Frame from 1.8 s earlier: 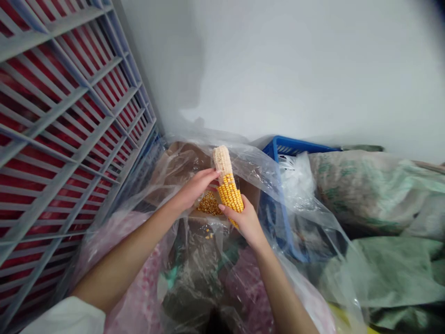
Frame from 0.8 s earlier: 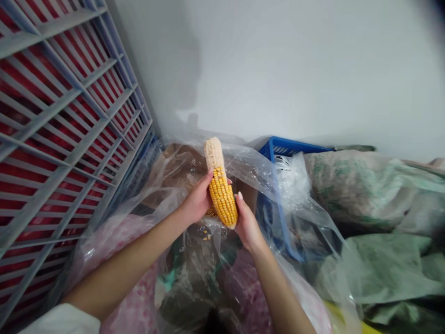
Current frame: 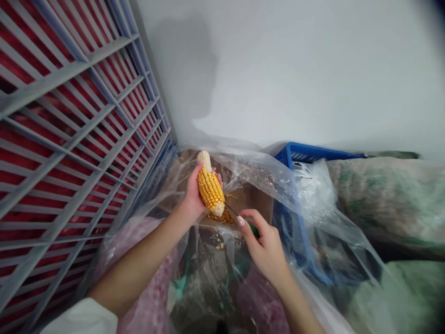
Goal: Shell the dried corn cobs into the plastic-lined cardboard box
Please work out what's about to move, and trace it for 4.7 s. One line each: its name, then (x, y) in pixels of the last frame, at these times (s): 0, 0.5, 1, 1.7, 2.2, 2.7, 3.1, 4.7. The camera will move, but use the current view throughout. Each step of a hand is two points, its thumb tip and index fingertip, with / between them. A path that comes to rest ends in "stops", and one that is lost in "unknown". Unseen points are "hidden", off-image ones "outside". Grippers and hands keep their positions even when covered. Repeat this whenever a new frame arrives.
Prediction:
partly shelled corn cob: (209, 186) (209, 177) (212, 176) (216, 179) (217, 190) (211, 176) (215, 179) (211, 184)
green-handled screwdriver: (243, 221) (246, 232) (237, 230) (232, 231) (229, 222) (243, 222) (241, 222) (233, 215)
left hand: (203, 163)/(214, 169) (194, 153)/(216, 164) (198, 157)/(217, 165) (203, 164)/(224, 177) (205, 180)/(223, 185) (196, 166)/(219, 174) (201, 167)/(223, 178) (196, 180)/(217, 183)
right hand: (240, 222)/(236, 222) (235, 228)/(236, 242) (230, 224)/(230, 240) (229, 226)/(229, 235) (229, 221)/(226, 229) (237, 216)/(237, 228) (235, 215)/(240, 229) (231, 215)/(232, 228)

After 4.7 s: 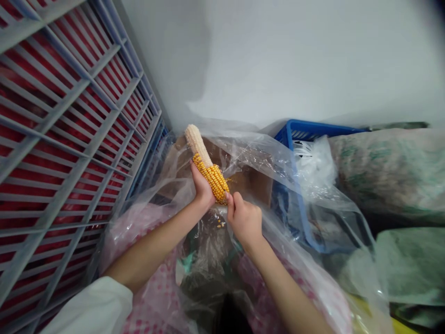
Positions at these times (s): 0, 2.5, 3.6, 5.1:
partly shelled corn cob: (207, 166) hidden (205, 160) (208, 148)
green-handled screwdriver: (230, 196) (228, 198) (230, 194) (239, 192)
right hand: (228, 196)/(230, 208) (225, 197)/(225, 206) (227, 192)/(228, 204) (235, 189)/(235, 198)

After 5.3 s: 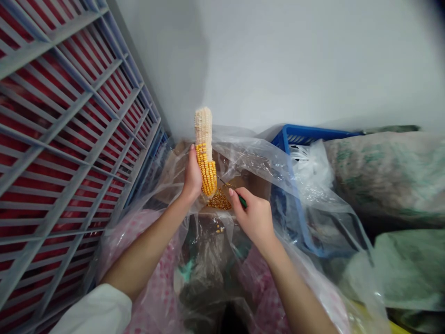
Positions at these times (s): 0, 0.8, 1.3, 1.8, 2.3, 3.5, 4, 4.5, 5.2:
partly shelled corn cob: (205, 154) (206, 153) (203, 159) (205, 161) (204, 164) (201, 164) (223, 157) (208, 163) (209, 165)
green-handled screwdriver: (238, 196) (240, 194) (228, 193) (224, 195) (223, 195) (224, 193) (234, 188) (242, 192) (226, 192)
right hand: (231, 193)/(234, 202) (234, 193)/(235, 199) (225, 196)/(227, 201) (223, 196)/(225, 202) (220, 196)/(224, 205) (226, 189)/(225, 207) (235, 186)/(238, 204) (236, 189)/(238, 199) (224, 194)/(227, 204)

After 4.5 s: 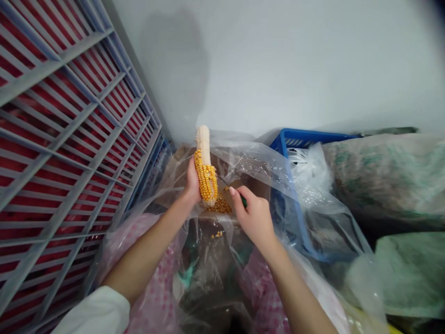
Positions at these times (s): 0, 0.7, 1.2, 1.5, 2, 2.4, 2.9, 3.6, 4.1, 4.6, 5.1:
partly shelled corn cob: (206, 168) (207, 170) (232, 191) (206, 171) (203, 169) (203, 169) (195, 169) (195, 165) (198, 166) (200, 165) (195, 156)
green-handled screwdriver: (238, 196) (223, 195) (234, 174) (254, 179) (250, 182) (249, 184) (255, 180) (226, 199) (228, 197) (219, 193) (234, 195)
left hand: (194, 155)/(211, 165) (193, 164)/(212, 167) (216, 175)/(228, 181) (191, 161)/(208, 166) (192, 156)/(209, 164) (192, 157)/(209, 161) (183, 157)/(204, 161) (182, 152)/(201, 159) (185, 152)/(203, 161) (183, 154)/(201, 158) (181, 146)/(199, 151)
right hand: (233, 193)/(235, 203) (221, 197)/(225, 208) (235, 179)/(238, 189) (253, 178)/(256, 195) (251, 179)/(256, 199) (250, 180)/(256, 199) (247, 188)/(254, 193) (223, 198)/(222, 202) (227, 195)/(226, 200) (219, 196)/(220, 203) (236, 198)/(237, 205)

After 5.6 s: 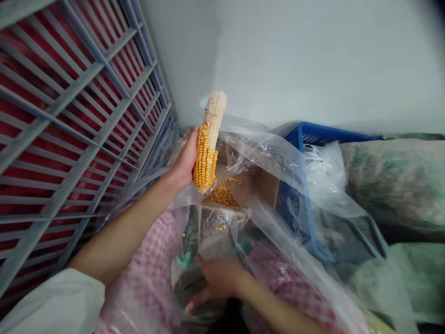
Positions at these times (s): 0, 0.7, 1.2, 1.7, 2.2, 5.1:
partly shelled corn cob: (209, 144) (201, 133) (215, 131) (217, 153) (222, 163) (234, 168)
green-handled screwdriver: hidden hidden hidden (243, 188) hidden (258, 170)
left hand: (199, 127)/(215, 138) (190, 117)/(207, 126) (206, 115)/(223, 125) (206, 134)/(231, 144) (211, 148)/(234, 157) (227, 154)/(231, 163)

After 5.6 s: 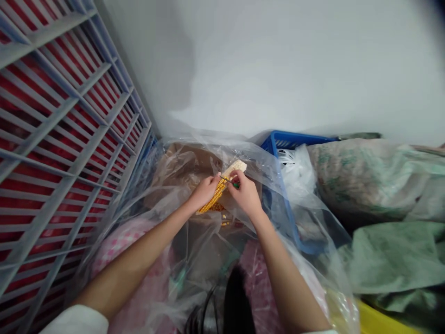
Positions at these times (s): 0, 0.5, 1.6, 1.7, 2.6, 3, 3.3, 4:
partly shelled corn cob: (222, 186) (223, 184) (224, 186) (225, 183) (225, 182) (225, 185) (222, 182) (214, 175)
left hand: (221, 175)/(223, 185) (219, 171)/(220, 181) (216, 173)/(224, 182) (217, 172)/(223, 181) (218, 173)/(222, 182) (217, 174)/(222, 182) (212, 169)/(218, 175) (204, 166)/(215, 175)
right hand: (230, 185)/(230, 178) (230, 175)/(231, 181) (234, 172)/(227, 181) unknown

